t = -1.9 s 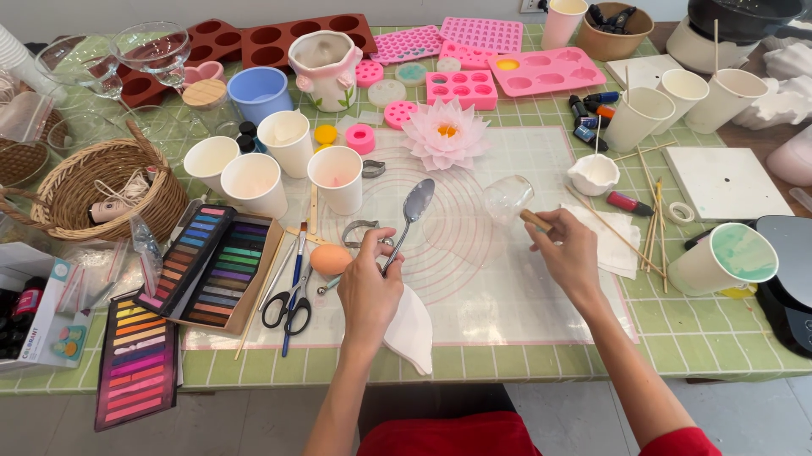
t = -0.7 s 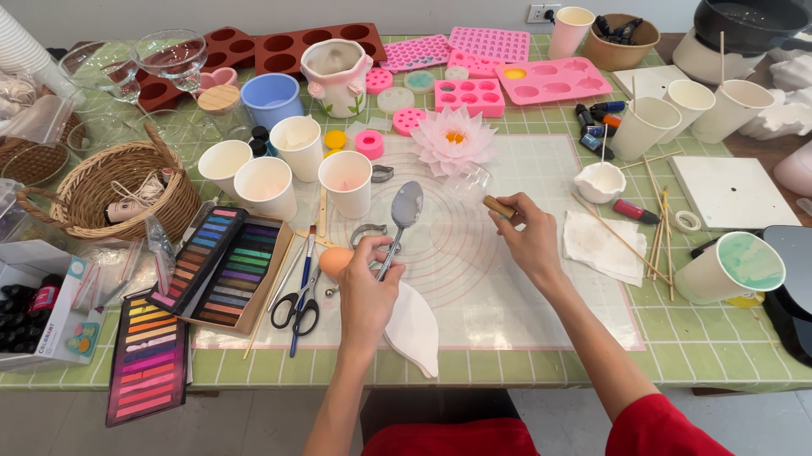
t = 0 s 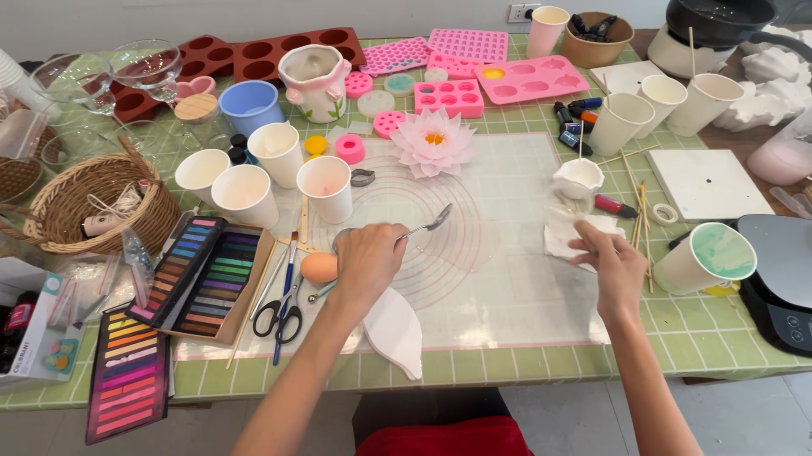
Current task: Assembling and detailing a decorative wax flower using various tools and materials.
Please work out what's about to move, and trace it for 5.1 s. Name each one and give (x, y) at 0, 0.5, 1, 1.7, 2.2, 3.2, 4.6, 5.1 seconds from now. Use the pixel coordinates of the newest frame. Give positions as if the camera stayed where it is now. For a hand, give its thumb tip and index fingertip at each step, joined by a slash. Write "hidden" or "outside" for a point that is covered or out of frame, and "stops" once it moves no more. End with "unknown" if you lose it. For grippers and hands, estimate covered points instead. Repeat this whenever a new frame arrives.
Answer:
metal spoon: (429, 227) (435, 220) (442, 222) (454, 228) (470, 242) (447, 267) (395, 256) (405, 232)
small glass cup with wooden handle: (571, 203) (584, 225) stops
left hand: (401, 238)/(402, 236) (406, 233)/(409, 233) (417, 232)/(417, 235) (433, 243)/(436, 234) (445, 254)/(451, 247) (417, 280)/(422, 268) (371, 272)/(373, 263) (382, 245)/(386, 239)
right hand: (592, 230)/(582, 227) (608, 248)/(599, 247) (596, 248)/(602, 246) stops

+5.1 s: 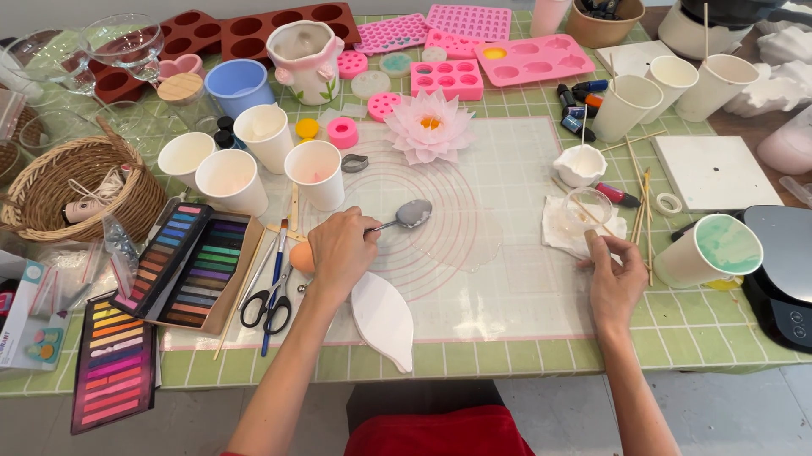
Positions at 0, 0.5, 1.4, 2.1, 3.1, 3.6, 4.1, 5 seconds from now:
metal spoon: (398, 220) (411, 207) (457, 206) (426, 197) (405, 212) (399, 212) (521, 194) (591, 209)
left hand: (374, 234)/(378, 227) (383, 217)/(389, 211) (430, 209)/(432, 205) (402, 207)/(402, 202) (380, 219)/(381, 216) (372, 224)/(372, 217) (489, 200)/(490, 195) (563, 196)/(571, 189)
right hand: (594, 238)/(600, 240) (592, 240)/(598, 240) (592, 239)/(596, 240) (591, 240)/(596, 241) (591, 240)/(596, 242) (591, 241)/(595, 240) (608, 243)/(601, 239) (608, 247)/(617, 238)

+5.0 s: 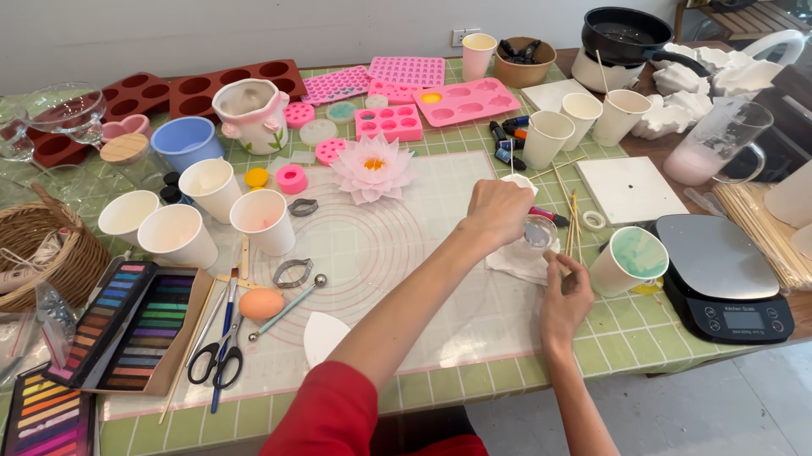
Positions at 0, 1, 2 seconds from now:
metal spoon: (532, 231) (482, 232) (485, 259)
left hand: (506, 221)/(513, 214) (460, 249)/(459, 246) (473, 286)/(473, 275)

